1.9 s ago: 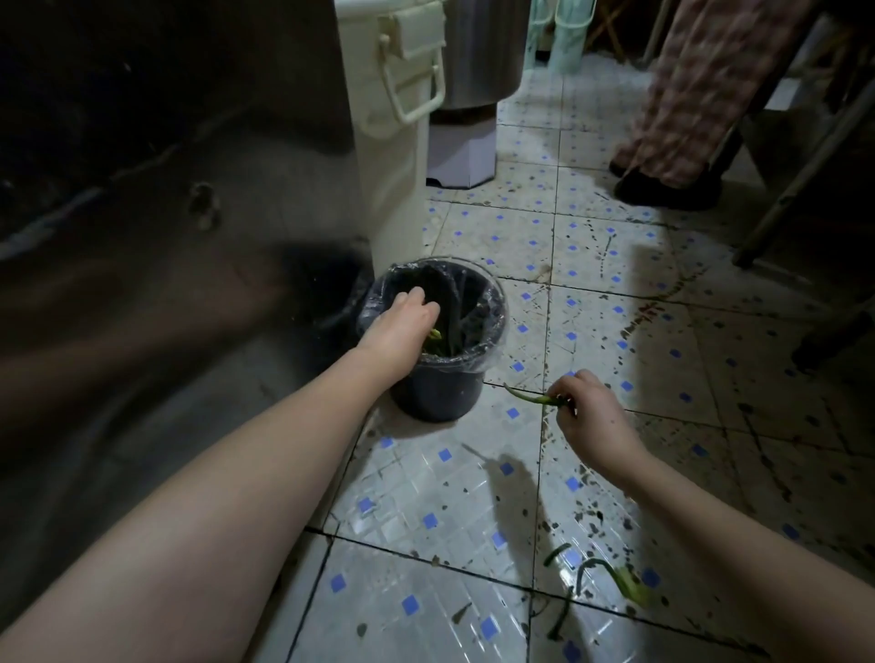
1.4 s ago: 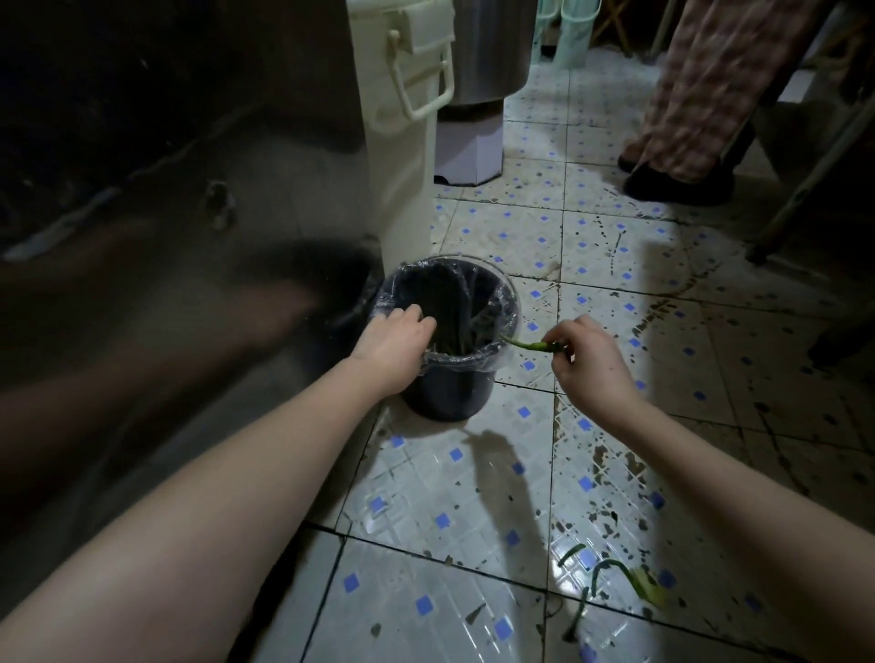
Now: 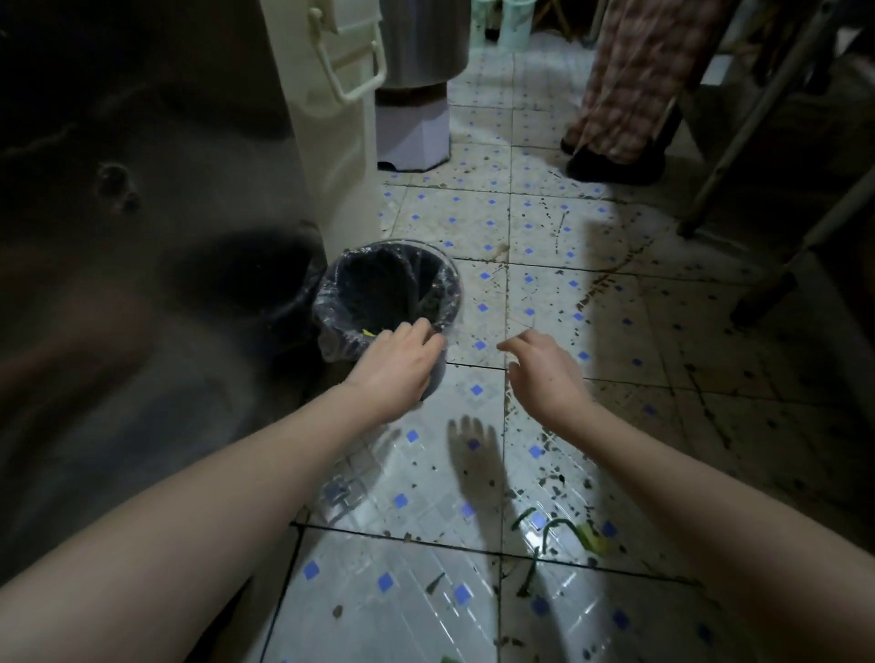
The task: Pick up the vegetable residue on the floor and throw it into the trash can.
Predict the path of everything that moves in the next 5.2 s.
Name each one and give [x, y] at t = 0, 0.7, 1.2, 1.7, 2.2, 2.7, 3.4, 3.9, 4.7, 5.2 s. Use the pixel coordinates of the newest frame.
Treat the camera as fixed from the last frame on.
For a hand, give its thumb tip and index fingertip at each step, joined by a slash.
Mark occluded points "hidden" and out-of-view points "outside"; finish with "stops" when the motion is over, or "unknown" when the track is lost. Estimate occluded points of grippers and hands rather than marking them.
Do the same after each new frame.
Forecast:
curved green stalk with pale end: [563, 524] [563, 524] [563, 524] [573, 522] [597, 523] [586, 521] [535, 555] [512, 576] [544, 560] [554, 492]
long green stem piece: [529, 574] [529, 574] [529, 574] [529, 574] [520, 553] [511, 533] [457, 552] [464, 639] hidden hidden
left hand: [430, 359]/[437, 340] [471, 489]/[485, 468] [488, 502]/[505, 485] [536, 548]/[527, 506] [521, 547]/[535, 535] [491, 531]/[503, 524] [438, 547]/[458, 541] [448, 628]/[467, 620] [452, 632]/[490, 613] [445, 526]/[476, 505]
right hand: [518, 358]/[499, 337] [593, 511]/[567, 486] [574, 532]/[565, 507] [599, 536]/[577, 515] [612, 531]/[604, 522] [612, 520]/[592, 507] [553, 557]/[538, 543] [532, 582]/[511, 555] [566, 553]/[550, 544] [579, 488]/[564, 473]

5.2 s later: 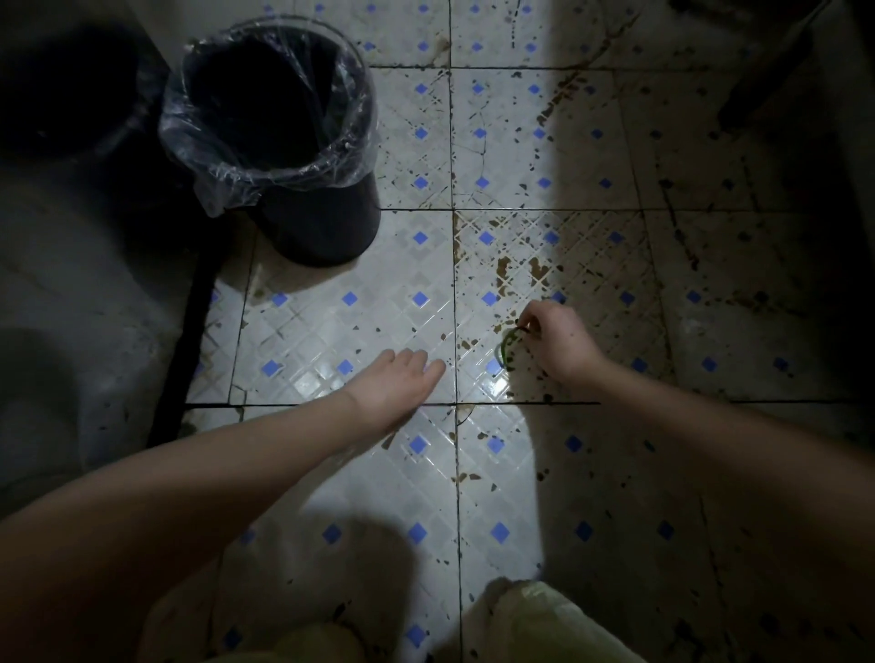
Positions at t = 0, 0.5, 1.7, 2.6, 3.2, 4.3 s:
curved green stalk with pale end: [507, 339] [495, 331] [527, 369] [514, 286] [412, 162] hidden
left hand: [396, 388]/[426, 363] [408, 347]/[427, 325] [413, 301]/[454, 276] [380, 163]/[420, 123] [188, 46]/[209, 15] [161, 123]/[170, 90]
right hand: [536, 331]/[520, 318] [524, 326]/[507, 315] [565, 368]/[543, 352] [552, 284]/[524, 270] [451, 148]/[423, 137] [293, 63]/[269, 56]

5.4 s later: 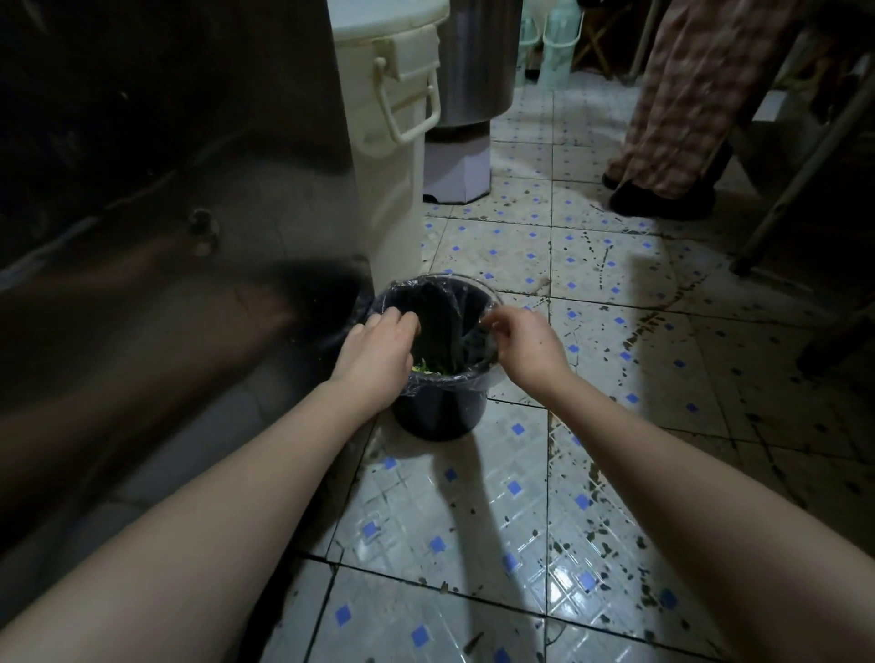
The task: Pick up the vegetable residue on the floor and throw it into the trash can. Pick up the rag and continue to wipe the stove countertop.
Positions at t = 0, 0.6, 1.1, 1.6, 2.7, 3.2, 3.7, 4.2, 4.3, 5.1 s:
left hand: [408, 342]/[414, 324] [446, 353]/[445, 336] [456, 360]/[449, 335] [472, 215]/[459, 173] unknown
right hand: [501, 326]/[482, 317] [544, 368]/[526, 351] [603, 368]/[579, 348] [722, 251]/[663, 218] unknown

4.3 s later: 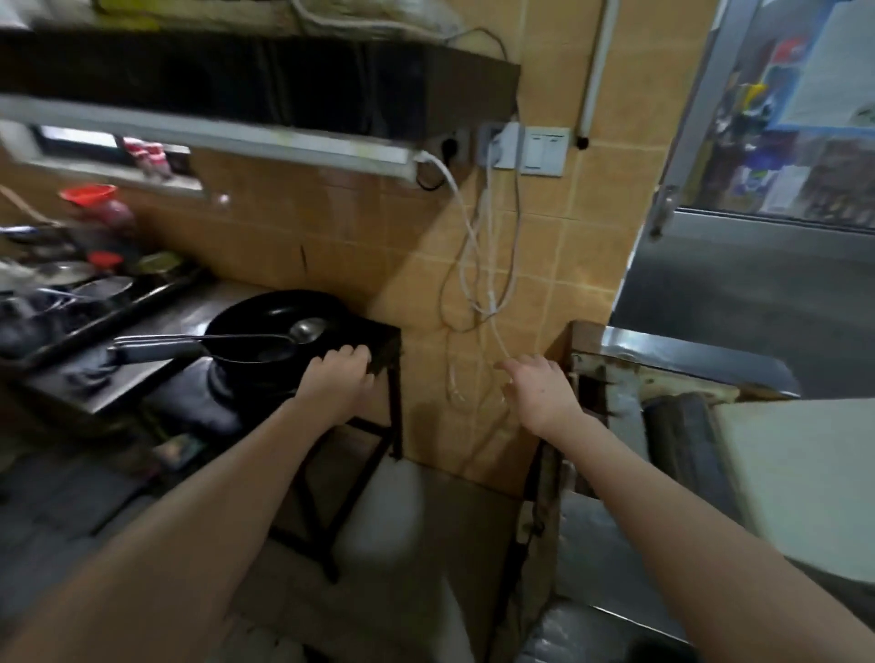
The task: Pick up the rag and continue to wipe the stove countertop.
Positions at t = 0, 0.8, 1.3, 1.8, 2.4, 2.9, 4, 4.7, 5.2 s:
gray rag: [90, 373] [90, 373] [90, 373] [90, 373] [85, 363] [121, 380] outside outside outside
left hand: [373, 367]/[367, 352] [1, 398]/outside outside outside outside outside outside outside outside
right hand: [509, 383]/[497, 361] [186, 362]/[180, 351] [50, 384]/[41, 380] [25, 348]/[19, 351] [54, 364]/[50, 367] [81, 378]/[92, 367] outside outside outside

